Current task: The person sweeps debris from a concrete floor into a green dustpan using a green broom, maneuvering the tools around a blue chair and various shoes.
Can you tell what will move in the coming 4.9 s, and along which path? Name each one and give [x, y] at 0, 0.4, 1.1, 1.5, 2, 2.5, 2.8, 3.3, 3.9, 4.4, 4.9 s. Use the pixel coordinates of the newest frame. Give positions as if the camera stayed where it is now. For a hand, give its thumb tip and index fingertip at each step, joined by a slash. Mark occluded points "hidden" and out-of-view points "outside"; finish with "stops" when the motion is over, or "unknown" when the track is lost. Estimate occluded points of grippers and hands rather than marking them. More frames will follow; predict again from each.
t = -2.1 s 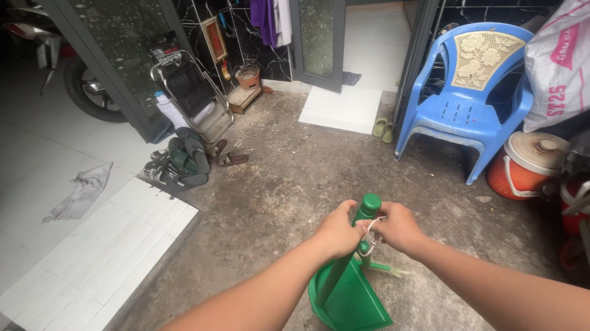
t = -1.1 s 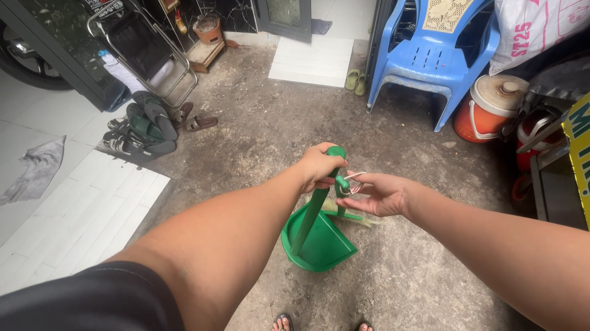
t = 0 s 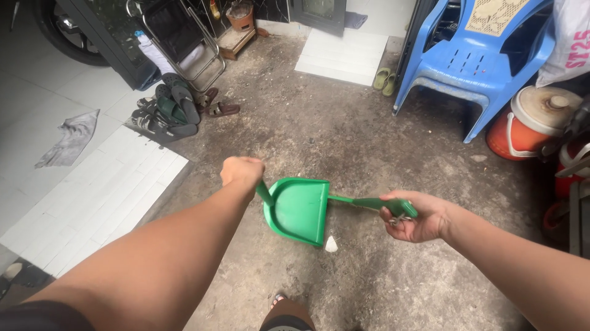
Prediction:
green long-handled dustpan: [293, 210] [290, 165] [272, 68] [269, 25] [268, 13] [255, 1] [252, 8] [253, 13] [253, 17] [253, 11] [248, 7]
green broom: [361, 202] [358, 145] [318, 44] [317, 21] outside [296, 3] [300, 5] outside outside outside outside
left hand: [259, 167]/[261, 164] [237, 144]/[237, 149] [243, 54]/[241, 59] [241, 16]/[239, 20] [245, 6]/[244, 10] outside [236, 6]/[236, 8] [235, 14]/[238, 19] [236, 20]/[236, 24] [237, 13]/[238, 16] [233, 12]/[233, 12]
right hand: [381, 196]/[380, 205] [380, 180]/[386, 182] [352, 66]/[357, 64] [339, 31]/[344, 36] outside [310, 2]/[313, 9] [319, 3]/[320, 4] outside outside outside outside

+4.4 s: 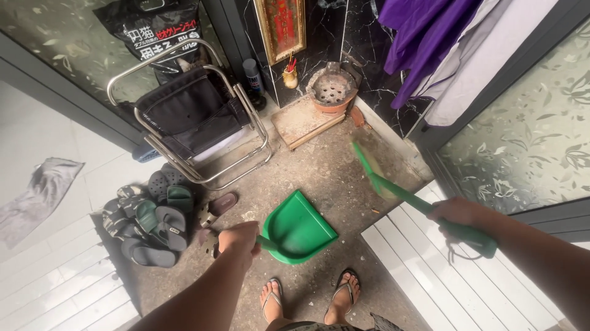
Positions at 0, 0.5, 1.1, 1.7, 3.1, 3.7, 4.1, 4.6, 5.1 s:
green long-handled dustpan: [293, 230] [283, 230] [281, 228] [282, 225] [280, 225] [283, 209] [291, 188] [300, 197] [255, 240]
green broom: [409, 198] [400, 169] [391, 160] [399, 162] [373, 184] [377, 151] [376, 165] [393, 172] [361, 177]
left hand: [256, 228]/[257, 230] [246, 234]/[248, 228] [243, 230]/[245, 228] [247, 230]/[250, 225] [243, 227]/[245, 223] [246, 195]/[242, 196] [256, 171]/[252, 170] [250, 168]/[245, 168] [202, 191]/[199, 192]
right hand: [432, 218]/[432, 222] [414, 183]/[421, 190] [408, 175]/[412, 180] [415, 171]/[422, 178] [401, 201]/[395, 194] [399, 159]/[400, 160] [398, 173]/[394, 170] [418, 189]/[413, 184] [396, 197]/[384, 182]

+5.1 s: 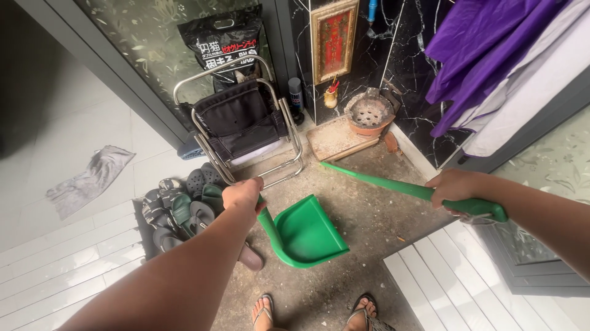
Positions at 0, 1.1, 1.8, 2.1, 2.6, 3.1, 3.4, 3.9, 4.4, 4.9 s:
green long-handled dustpan: [302, 234] [231, 224] [258, 234] [255, 241] [289, 245] [294, 250] [295, 249] [287, 256] [297, 253] [305, 249]
green broom: [404, 188] [359, 235] [387, 234] [397, 239] [432, 249] [458, 214] [434, 250] [456, 234] [431, 248] [442, 248]
left hand: [260, 184]/[256, 185] [204, 181]/[202, 180] [225, 189]/[224, 191] [228, 195]/[226, 198] [253, 202]/[250, 205] [257, 208]/[253, 213] [257, 211]/[254, 214] [252, 217]/[249, 220] [255, 211]/[251, 211] [268, 205]/[263, 205]
right hand: [439, 208]/[426, 195] [401, 270]/[390, 246] [410, 258]/[406, 246] [435, 275]/[433, 258] [459, 270]/[458, 278] [490, 245]/[495, 254] [458, 281]/[456, 285] [510, 269]/[513, 278] [457, 254]/[460, 265] [485, 273]/[491, 287]

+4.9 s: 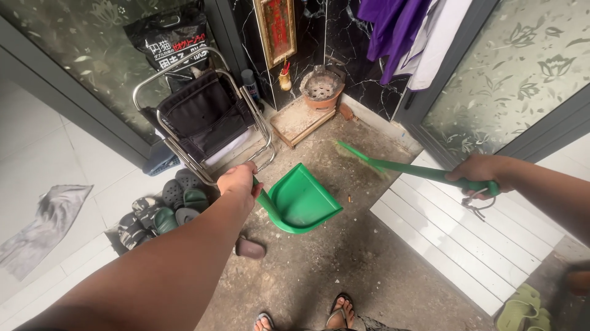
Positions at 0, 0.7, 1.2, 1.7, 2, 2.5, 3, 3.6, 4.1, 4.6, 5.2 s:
green long-handled dustpan: [298, 200] [264, 205] [238, 213] [204, 225] [199, 230] [174, 238] [183, 254] [217, 275] [177, 326] outside outside
green broom: [410, 169] [379, 179] [380, 205] [348, 190] [326, 209] [315, 168] [339, 229] [348, 193] [341, 252] [333, 256] [324, 324]
left hand: [254, 169]/[250, 171] [220, 172]/[216, 172] [189, 181]/[188, 183] [161, 195]/[157, 197] [153, 201]/[149, 204] [125, 212]/[122, 213] [135, 225]/[133, 226] [162, 246]/[159, 245] [121, 290]/[122, 287] [93, 298]/[93, 298] outside
right hand: [447, 176]/[455, 187] [411, 191]/[412, 194] [409, 225]/[401, 221] [380, 198]/[385, 203] [356, 217]/[362, 219] [350, 182]/[359, 182] [400, 244]/[399, 242] [399, 211]/[399, 206] [400, 251]/[407, 249] [376, 285]/[383, 279] outside

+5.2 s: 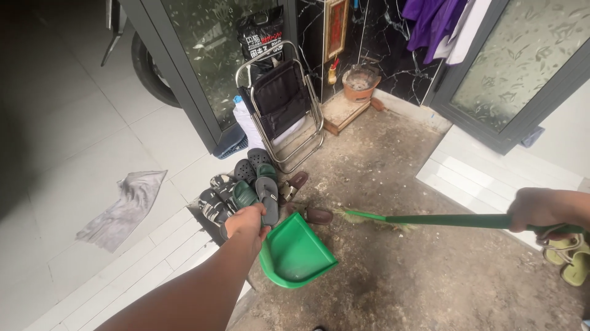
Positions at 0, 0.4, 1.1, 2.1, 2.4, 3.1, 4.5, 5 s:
green long-handled dustpan: [292, 252] [311, 262] [347, 310] outside outside outside outside [257, 329]
green broom: [442, 220] [453, 223] [486, 255] [463, 309] [453, 322] outside outside [420, 321]
left hand: [263, 209]/[260, 212] [275, 224]/[272, 225] [305, 267]/[303, 265] [231, 327]/[230, 327] outside outside [209, 284]/[210, 282] [227, 278]/[227, 272]
right hand: [520, 226]/[522, 228] [509, 249]/[514, 247] [542, 291]/[533, 275] outside/[518, 321] outside outside outside outside

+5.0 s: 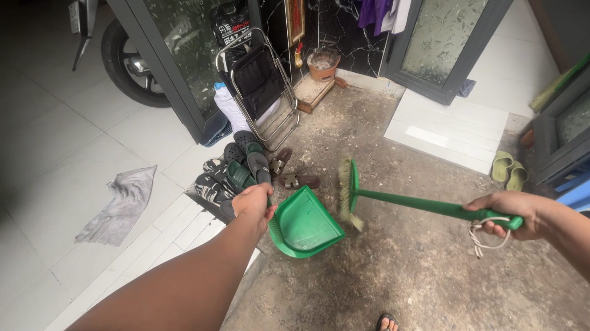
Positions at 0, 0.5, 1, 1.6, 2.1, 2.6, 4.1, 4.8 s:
green long-handled dustpan: [301, 223] [341, 216] [352, 213] [350, 216] [344, 215] [345, 191] [363, 148] [344, 144]
green broom: [417, 203] [442, 188] [444, 185] [445, 189] [437, 189] [434, 168] [405, 101] [410, 117]
left hand: [271, 189]/[269, 188] [308, 182]/[306, 180] [324, 184]/[319, 181] [326, 198]/[323, 196] [315, 209]/[312, 212] [315, 163]/[317, 168] [331, 126]/[330, 130] [308, 128]/[309, 130]
right hand: [466, 211]/[462, 216] [497, 193]/[491, 195] [483, 190]/[484, 197] [481, 210]/[481, 215] [470, 214]/[468, 212] [477, 185]/[470, 185] [437, 104]/[441, 107] [449, 109]/[445, 115]

